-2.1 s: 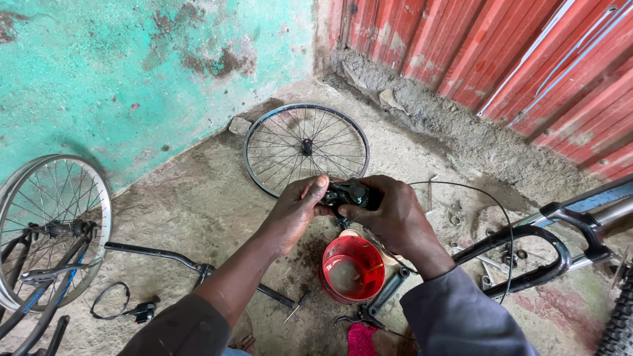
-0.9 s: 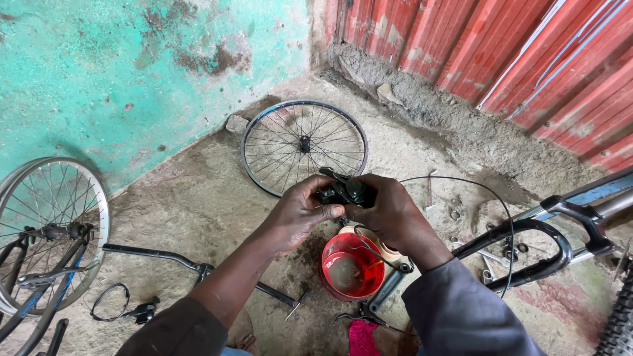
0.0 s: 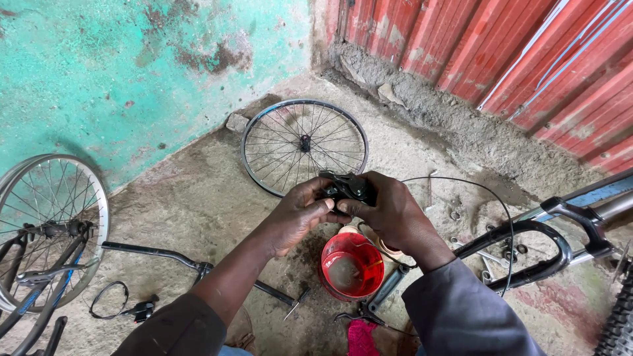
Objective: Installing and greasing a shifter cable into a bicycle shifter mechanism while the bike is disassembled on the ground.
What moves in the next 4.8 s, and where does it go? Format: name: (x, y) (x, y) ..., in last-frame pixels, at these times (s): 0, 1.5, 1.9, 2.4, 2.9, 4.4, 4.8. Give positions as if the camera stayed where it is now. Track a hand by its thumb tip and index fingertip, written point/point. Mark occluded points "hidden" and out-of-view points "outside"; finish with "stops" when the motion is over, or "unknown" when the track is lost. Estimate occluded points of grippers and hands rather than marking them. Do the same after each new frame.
black gear shifter with cable: (347, 190) (347, 195) (345, 192) (338, 189) (343, 188) (331, 189) (349, 182)
left hand: (333, 204)/(344, 191) (328, 185)/(343, 194) (323, 183)/(342, 188) (313, 177)/(332, 190) (322, 181)/(337, 179) (308, 160)/(325, 182) (336, 191)/(329, 156)
right hand: (339, 206)/(352, 189) (348, 204)/(348, 185) (338, 203)/(349, 193) (325, 201)/(339, 196) (340, 197)/(348, 188) (321, 205)/(331, 179) (336, 201)/(346, 175)

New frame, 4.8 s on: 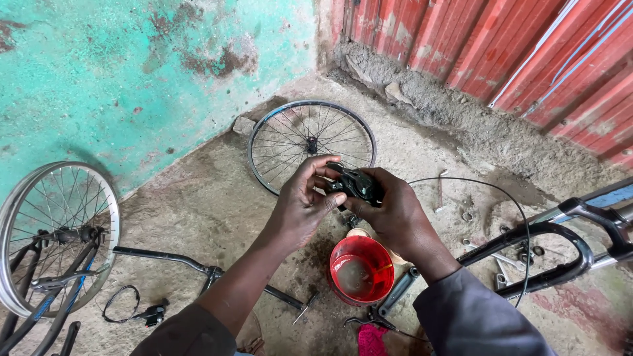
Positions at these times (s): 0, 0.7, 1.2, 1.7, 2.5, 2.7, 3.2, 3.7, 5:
black gear shifter with cable: (356, 185) (337, 176) (332, 179) (319, 176) (310, 175) (309, 175) (315, 172) (310, 169) (311, 166)
left hand: (343, 195)/(336, 158) (322, 177)/(314, 152) (322, 181)/(323, 165) (302, 173)/(302, 164) (278, 163)/(290, 172) (275, 163)/(286, 180) (294, 159)/(304, 166) (276, 156)/(303, 159) (306, 153)/(299, 165)
right hand: (344, 204)/(354, 178) (352, 201)/(356, 193) (352, 203)/(355, 189) (354, 208)/(353, 193) (340, 212)/(330, 221) (333, 218)/(322, 231) (338, 210)/(330, 233) (331, 210)/(320, 233) (336, 209)/(324, 230)

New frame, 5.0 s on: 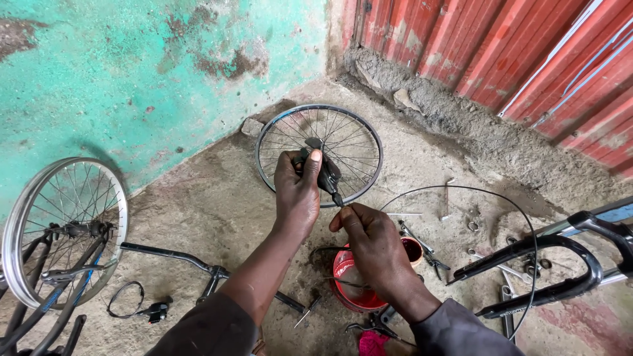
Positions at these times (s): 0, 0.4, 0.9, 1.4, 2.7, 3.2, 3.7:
black gear shifter with cable: (321, 170) (316, 171) (314, 172) (315, 171) (314, 167) (321, 172) (336, 190)
left hand: (316, 157)/(309, 169) (294, 150)/(304, 160) (295, 150)/(300, 165) (293, 151)/(290, 173) (297, 145)/(299, 164) (292, 153)/(314, 162) (331, 161)/(328, 174)
right hand: (345, 214)/(333, 234) (337, 225)/(326, 243) (337, 223)/(326, 242) (339, 221)/(328, 240) (340, 221)/(331, 238) (340, 218)/(341, 221) (372, 189)/(383, 177)

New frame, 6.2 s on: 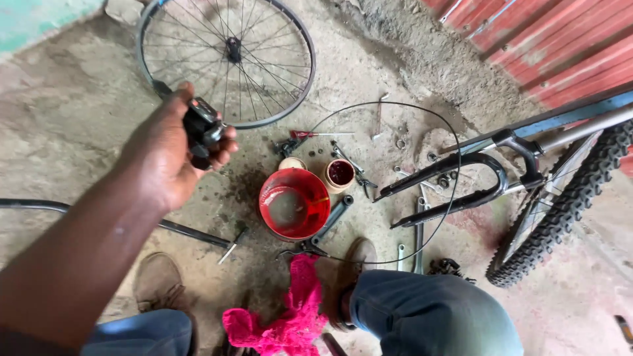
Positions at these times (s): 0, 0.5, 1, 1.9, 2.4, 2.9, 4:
black gear shifter with cable: (202, 129) (187, 130) (163, 131) (187, 122) (204, 121) (173, 103) (285, 139)
black T-handle hex key: (233, 244) (233, 244) (233, 244) (236, 279) (306, 275) (237, 242) (398, 150)
small red bucket with brush: (294, 204) (294, 204) (294, 204) (294, 204) (290, 215) (219, 179) (200, 184)
left hand: (186, 88)/(211, 110) (169, 87)/(187, 106) (139, 84)/(163, 104) (161, 76)/(186, 104) (186, 80)/(203, 106) (145, 59)/(169, 86) (288, 157)/(274, 119)

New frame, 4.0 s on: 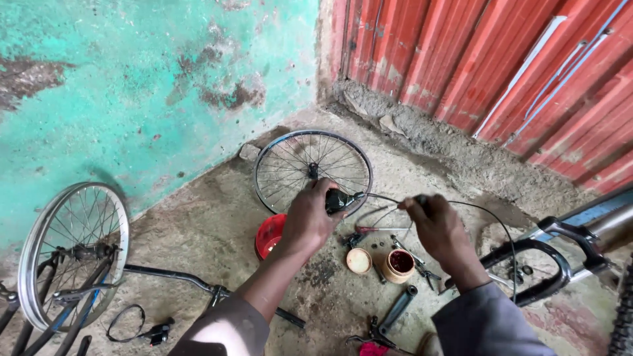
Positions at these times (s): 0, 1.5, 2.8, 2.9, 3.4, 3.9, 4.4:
black gear shifter with cable: (337, 200) (368, 226) (348, 206) (349, 204) (365, 191) (367, 193) (371, 196)
black T-handle hex key: (415, 204) (392, 196) (378, 203) (380, 203) (393, 184) stops
left hand: (339, 211)/(331, 188) (350, 192)/(380, 221) (334, 198)/(343, 188) (336, 198)/(344, 186) (357, 198)/(362, 172) (353, 196)/(362, 181) (360, 196)/(368, 195)
right hand: (403, 202)/(410, 215) (389, 203)/(379, 194) (368, 222)/(369, 204) (369, 214)/(367, 206) (390, 191)/(382, 191) (383, 198)/(381, 185) (376, 213)/(386, 184)

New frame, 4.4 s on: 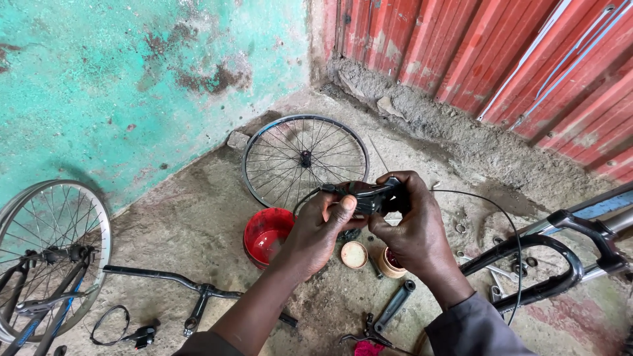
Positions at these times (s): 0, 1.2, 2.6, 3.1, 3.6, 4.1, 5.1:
black gear shifter with cable: (364, 198) (327, 184) (322, 194) (323, 197) (323, 191) (318, 193) (330, 196)
black T-handle hex key: (395, 188) (406, 185) (368, 217) (367, 223) (366, 219) (349, 224) (341, 228)
left hand: (350, 199)/(360, 196) (338, 196)/(321, 178) (303, 176)/(320, 188) (306, 180)/(323, 192) (312, 186)/(322, 193) (301, 187)/(311, 199) (313, 186)/(319, 203)
right hand: (369, 217)/(382, 182) (394, 191)/(393, 170) (361, 229)/(358, 212) (357, 235)/(352, 224) (377, 202)/(360, 244) (352, 224)/(355, 248) (355, 230)/(334, 256)

